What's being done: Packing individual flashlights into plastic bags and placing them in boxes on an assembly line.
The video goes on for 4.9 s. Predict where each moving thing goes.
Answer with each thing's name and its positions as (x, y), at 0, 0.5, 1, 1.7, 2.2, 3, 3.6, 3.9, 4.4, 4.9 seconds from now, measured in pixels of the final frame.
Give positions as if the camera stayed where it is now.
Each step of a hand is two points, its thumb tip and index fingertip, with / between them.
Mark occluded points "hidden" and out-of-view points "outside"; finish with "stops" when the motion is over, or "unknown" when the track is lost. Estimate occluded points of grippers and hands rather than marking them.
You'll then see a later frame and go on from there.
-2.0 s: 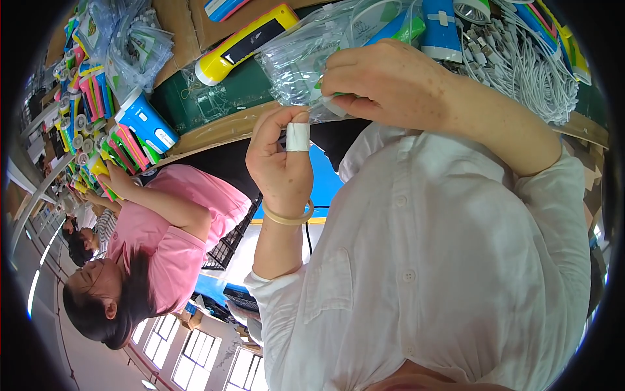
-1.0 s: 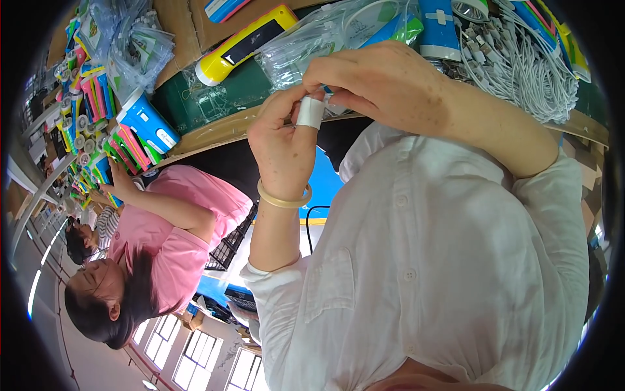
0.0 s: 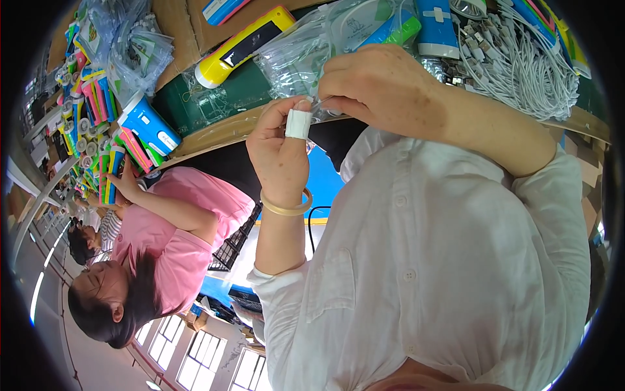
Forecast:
left hand: (306, 107)/(304, 100) (310, 111)/(307, 104) (314, 115)/(310, 104) (315, 130)/(327, 108) (319, 122)/(322, 106) (319, 131)/(327, 111) (316, 124)/(320, 116) (316, 121)/(316, 116) (315, 121)/(315, 117) (325, 114)/(324, 105)
right hand: (334, 102)/(344, 96) (336, 105)/(342, 100) (339, 106)/(341, 102) (351, 113)/(344, 108) (345, 106)/(348, 102) (340, 113)/(338, 101) (343, 113)/(346, 106) (345, 108)/(348, 102) (356, 99)/(359, 91) (356, 91)/(359, 85)

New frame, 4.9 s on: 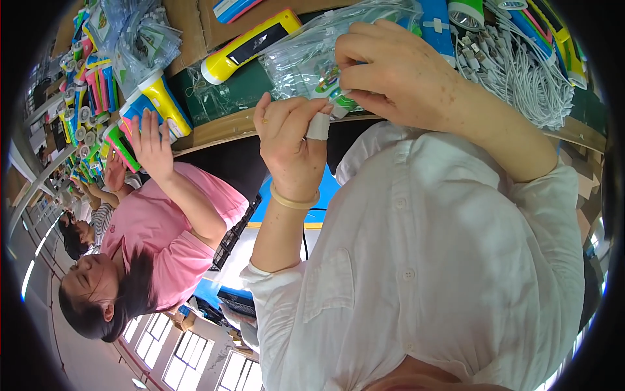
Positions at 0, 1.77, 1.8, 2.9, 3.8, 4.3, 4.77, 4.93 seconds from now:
yellow and pink solar flashlight: (251, 46) (251, 46) (251, 46) (271, 6) (281, 3) hidden hidden hidden
blue flashlight with white switch: (234, 7) (234, 7) (234, 7) outside outside hidden hidden hidden
blue flashlight with white switch: (436, 29) (436, 29) (436, 29) (436, 29) outside hidden hidden hidden
left hand: (325, 114)/(325, 104) (314, 25)/(302, 7) (304, 26)/(292, 10) (280, 25)/outside (294, 21)/outside unknown

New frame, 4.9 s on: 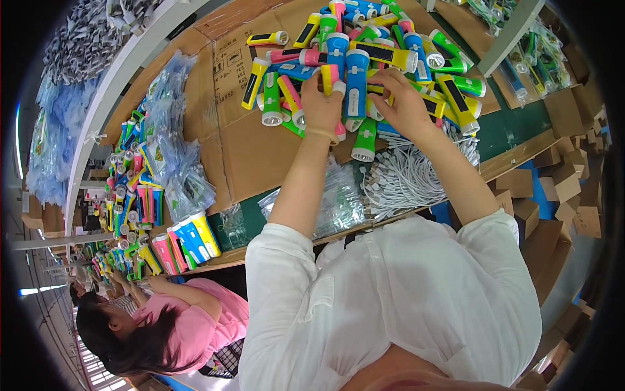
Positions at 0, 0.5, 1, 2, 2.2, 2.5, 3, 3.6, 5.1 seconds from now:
yellow and pink solar flashlight: (332, 93) (329, 102) (377, 54) (376, 66) stops
green and blue solar flashlight: (393, 129) (393, 129) (393, 129) (393, 129) (393, 129) (393, 129) (393, 129) (393, 129) (385, 187)
left hand: (340, 85)/(326, 72) (307, 89)/(315, 76) (297, 208)/(284, 190) (357, 191)/(351, 175) (358, 192)/(358, 181) (355, 191)/(360, 179) (344, 201)/(343, 195) (340, 209)/(348, 200) (355, 213)/(357, 207)
right hand: (372, 97)/(371, 81) (344, 141)/(349, 98) (380, 87)/(382, 58) (421, 170)/(421, 157) (389, 187)/(387, 178) (373, 185)/(371, 179) (368, 192)/(363, 187) (373, 198)/(374, 193) (391, 199)/(382, 180)

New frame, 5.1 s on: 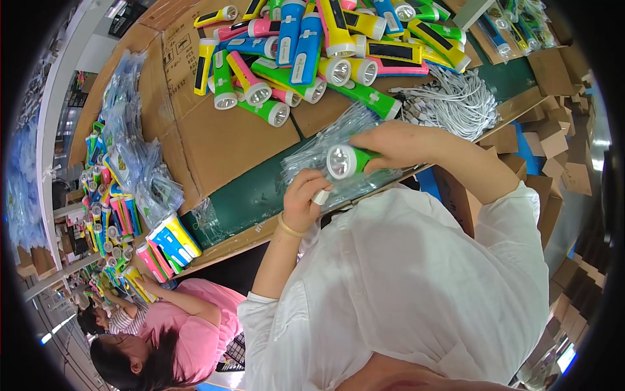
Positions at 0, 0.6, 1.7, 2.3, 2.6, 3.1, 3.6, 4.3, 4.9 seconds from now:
green and blue solar flashlight: (359, 159) (359, 167) (362, 172) (360, 173) (352, 185) (357, 173) outside hidden hidden
clear plastic bag: (353, 183) (356, 168) (360, 175) (358, 177) (353, 184) (352, 175) outside hidden hidden
white USB cable: hidden hidden (387, 122) (345, 159) hidden hidden hidden hidden hidden
clear plastic bag: hidden hidden hidden hidden hidden hidden hidden (352, 169) (346, 181)
left hand: (330, 192)/(331, 185) (319, 181)/(318, 176) (330, 191)/(330, 184) (318, 189)/(315, 181) (319, 189)/(320, 182) (299, 180)/(305, 179) (319, 163)/(314, 148) (327, 165)/(328, 156) (309, 181)/(305, 173)
right hand: (368, 171)/(356, 151) (451, 100)/(448, 91) (433, 94)/(430, 101) (358, 156)/(364, 150) (332, 183)/(331, 174) (381, 148)/(381, 140) outside (342, 158)/(342, 152) (334, 172)/(321, 171)

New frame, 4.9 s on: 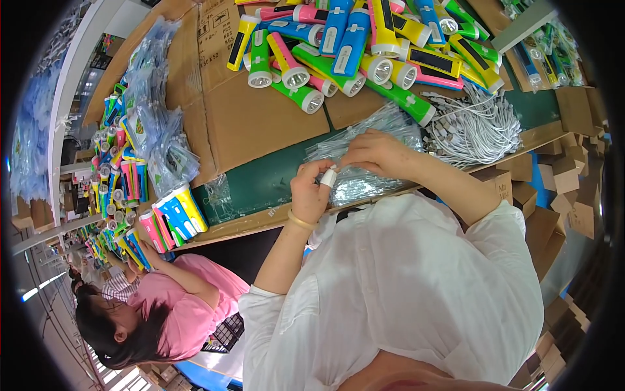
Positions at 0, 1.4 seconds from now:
clear plastic bag: (369, 179) (388, 175)
yellow and green solar flashlight: (430, 61) (420, 114)
left hand: (332, 172)/(330, 164) (351, 189)/(366, 183)
right hand: (358, 168)/(346, 165) (407, 142)/(408, 112)

